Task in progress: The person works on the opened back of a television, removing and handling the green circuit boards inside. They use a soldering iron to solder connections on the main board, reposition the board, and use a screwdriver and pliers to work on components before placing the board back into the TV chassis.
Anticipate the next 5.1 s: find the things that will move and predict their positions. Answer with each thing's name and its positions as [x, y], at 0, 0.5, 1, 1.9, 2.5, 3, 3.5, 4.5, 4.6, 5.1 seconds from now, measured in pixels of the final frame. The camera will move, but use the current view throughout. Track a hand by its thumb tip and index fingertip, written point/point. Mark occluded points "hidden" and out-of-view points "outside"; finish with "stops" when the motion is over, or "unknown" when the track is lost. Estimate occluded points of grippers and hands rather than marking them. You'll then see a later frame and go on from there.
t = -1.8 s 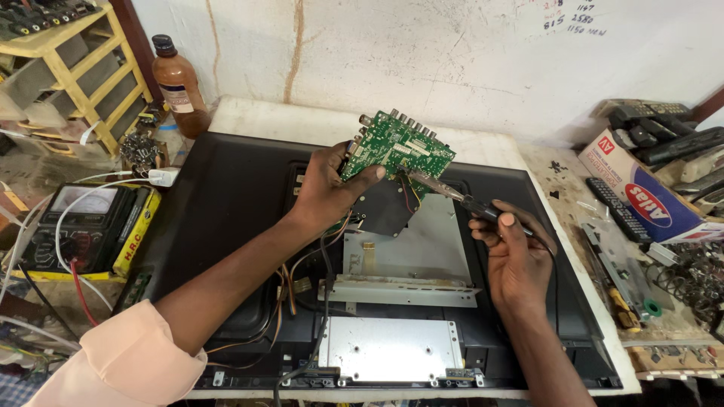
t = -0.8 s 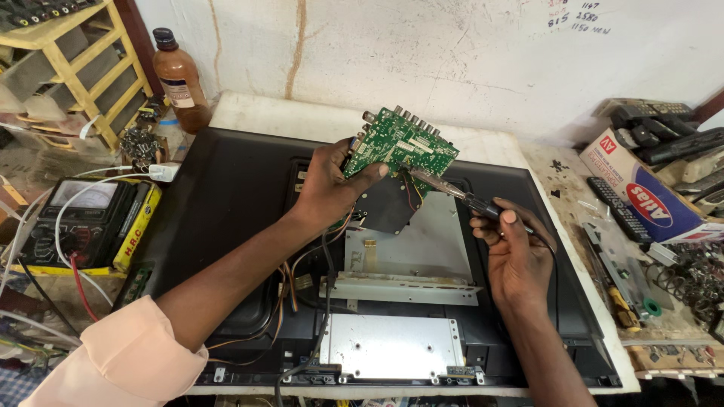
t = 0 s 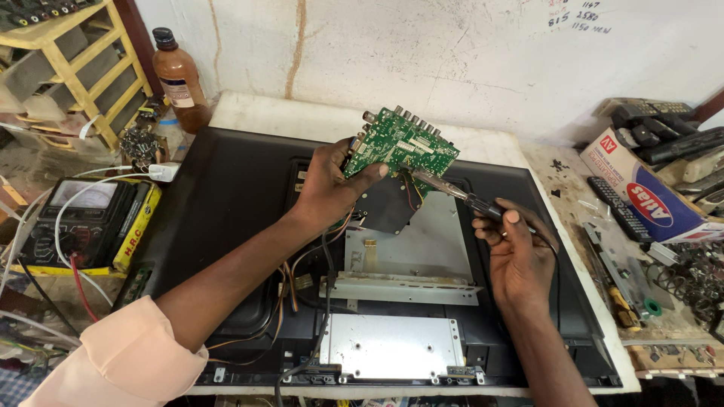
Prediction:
large green main circuit board: [396, 162] [396, 161] [396, 161] [396, 162] [396, 161] [406, 176] [421, 214] [426, 273] stops
black-handled soldering iron: [475, 202] [473, 202] [477, 201] [476, 202] [479, 200] [543, 193] [535, 185] [514, 214] [515, 213] [522, 214]
small green circuit board: hidden hidden hidden hidden hidden hidden [314, 222] [330, 220] stops
left hand: [383, 168]/[384, 158] [384, 168]/[386, 157] [383, 169]/[386, 156] [383, 168]/[386, 155] [383, 168]/[386, 155] [393, 183]/[390, 163] [409, 238]/[416, 211] [389, 318]/[436, 263] [396, 324]/[436, 267] [413, 359]/[421, 270]
right hand: [511, 214]/[500, 203] [508, 213]/[497, 202] [512, 212]/[500, 202] [510, 211]/[498, 202] [514, 210]/[500, 201] [593, 222]/[565, 197] [520, 225]/[541, 193] [487, 264]/[518, 224] [487, 265]/[519, 225] [491, 269]/[524, 228]

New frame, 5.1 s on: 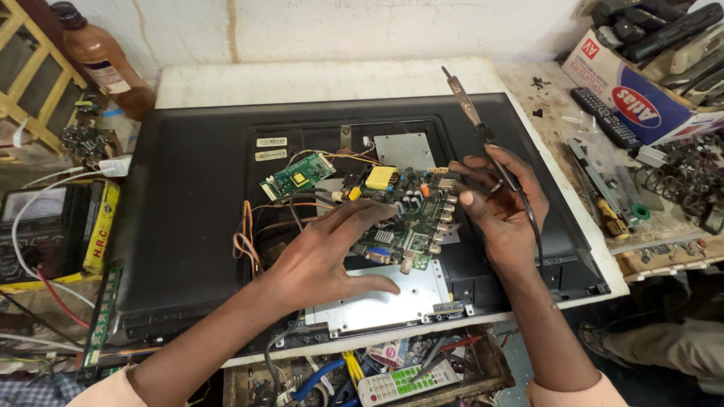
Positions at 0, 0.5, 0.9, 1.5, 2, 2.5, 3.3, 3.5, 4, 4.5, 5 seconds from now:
large green main circuit board: [400, 210] [395, 206] [387, 204] [389, 206] [385, 205] [388, 202] [393, 214] stops
black-handled soldering iron: [485, 133] [480, 133] [481, 133] [475, 137] [474, 137] [489, 132] [596, 154] outside outside [685, 213] [685, 213]
small green circuit board: [299, 176] [299, 176] [299, 176] [299, 176] [299, 176] [299, 176] [299, 176] [299, 176] [299, 176] [315, 173] [329, 170]
left hand: [393, 295]/[389, 210] [393, 282]/[386, 244] [388, 286]/[374, 264] [392, 280]/[382, 215] [395, 282]/[391, 201] [390, 281]/[389, 208] [382, 275]/[385, 237] [364, 283]/[368, 246] [334, 297]/[326, 264] [335, 196]/[326, 168] [359, 183]/[342, 173]
right hand: [461, 197]/[489, 149] [452, 199]/[485, 147] [450, 206]/[487, 147] [446, 206]/[478, 149] [446, 205]/[478, 150] [450, 205]/[493, 147] [619, 184]/[620, 159] outside outside [701, 233]/[681, 231] [453, 214]/[459, 197]

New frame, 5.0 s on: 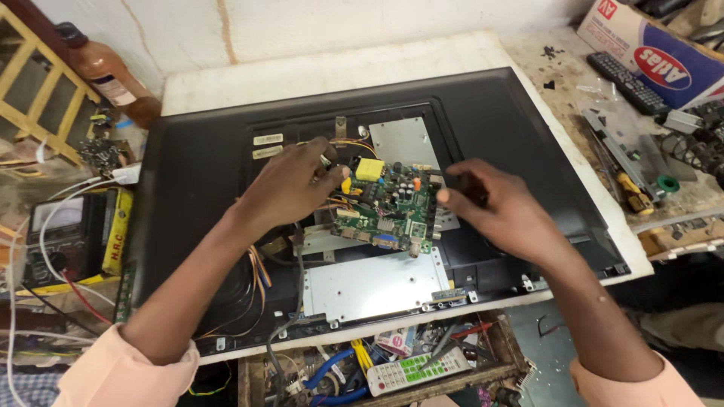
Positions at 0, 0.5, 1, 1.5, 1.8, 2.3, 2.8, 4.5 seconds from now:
large green main circuit board: [385, 201] [389, 166] [366, 128] [357, 125] [359, 126] [358, 128] [311, 199] [309, 199]
small green circuit board: [322, 162] [316, 158] [309, 154] [303, 149] [303, 149] [301, 150] hidden hidden
left hand: [346, 172]/[330, 164] [336, 164]/[324, 146] [307, 148]/[285, 120] [311, 149]/[298, 113] [310, 148]/[297, 115] [308, 152]/[296, 119] [299, 217]/[271, 200] [274, 188]/[274, 184]
right hand: [445, 197]/[453, 179] [440, 149]/[448, 113] [418, 100]/[422, 69] [412, 114]/[422, 80] [401, 137]/[418, 74] [420, 134]/[425, 78] [321, 229]/[297, 194] [456, 394]/[447, 377]

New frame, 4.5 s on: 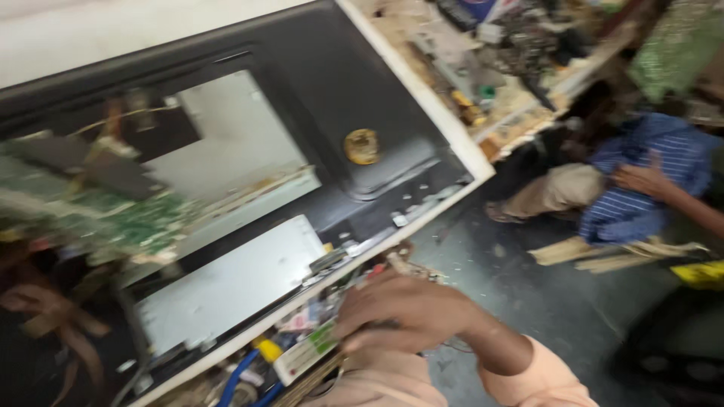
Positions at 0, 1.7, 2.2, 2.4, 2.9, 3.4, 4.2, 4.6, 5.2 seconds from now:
large green main circuit board: [96, 198] [95, 233] [65, 221] [70, 221] [70, 230] [68, 229] [81, 237] [82, 237] [88, 235]
small green circuit board: hidden [66, 130] [19, 122] [25, 123] [34, 127] [38, 122] [42, 129] [48, 128] [73, 122]
black flashlight with orange rim: [572, 43] hidden hidden hidden outside [16, 193] [45, 217] [66, 206] [92, 222]
metal tweezers: hidden hidden hidden hidden [154, 102] [123, 125] [139, 145] [152, 140] [162, 165]
left hand: [29, 198]/[41, 191] [11, 308]/outside [1, 303]/outside [4, 302]/outside [10, 306]/outside [17, 304]/outside [23, 314]/outside [30, 312]/outside [40, 306]/outside

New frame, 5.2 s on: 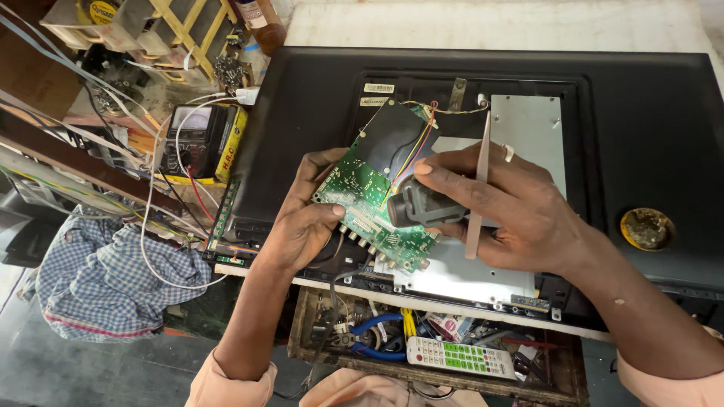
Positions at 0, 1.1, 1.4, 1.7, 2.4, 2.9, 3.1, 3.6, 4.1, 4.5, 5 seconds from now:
large green main circuit board: [382, 185] [375, 185] [372, 185] [362, 186] [363, 183] [358, 184] [358, 184] [360, 188] [375, 183] [366, 189] [368, 188]
small green circuit board: [425, 113] [414, 111] [406, 111] [406, 112] [407, 115] [407, 116] [408, 116] [410, 115] [401, 106] [388, 113] [392, 113]
black flashlight with orange rim: [430, 199] [419, 186] [404, 192] [379, 190] [508, 196] outside outside hidden hidden hidden hidden
metal tweezers: [481, 181] [474, 170] [461, 179] [437, 173] [599, 181] outside outside outside [641, 265] [445, 227] [443, 230]
left hand: [341, 212]/[343, 153] [334, 211]/[337, 151] [330, 211]/[334, 153] [328, 210]/[330, 153] [318, 212]/[319, 154] [327, 205]/[325, 150] [325, 207]/[324, 152] [319, 207]/[319, 150] [326, 207]/[329, 148] [319, 214]/[323, 155] [322, 213]/[325, 154]
right hand: [433, 234]/[423, 170] [431, 210]/[413, 152] [423, 215]/[395, 161] [400, 214]/[367, 157] [507, 222]/[534, 151] outside outside outside [626, 243]/[633, 221] [424, 234]/[422, 215] [411, 230]/[414, 219]

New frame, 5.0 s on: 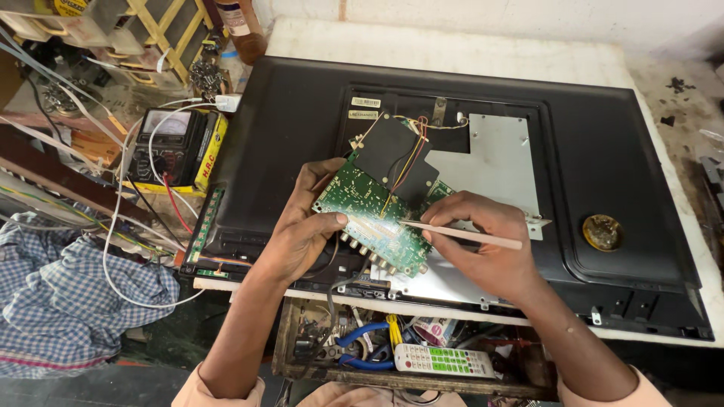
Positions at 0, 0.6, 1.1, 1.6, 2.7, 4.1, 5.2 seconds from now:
metal tweezers: [462, 234] [457, 244] [460, 242] [459, 240] [460, 239] [462, 241] [445, 231]
right hand: [430, 235]/[434, 224] [441, 244]/[420, 225] [431, 238]/[423, 223] [433, 240]/[423, 222] [434, 236]/[423, 219] [434, 236]/[425, 221] [426, 232]/[413, 211]

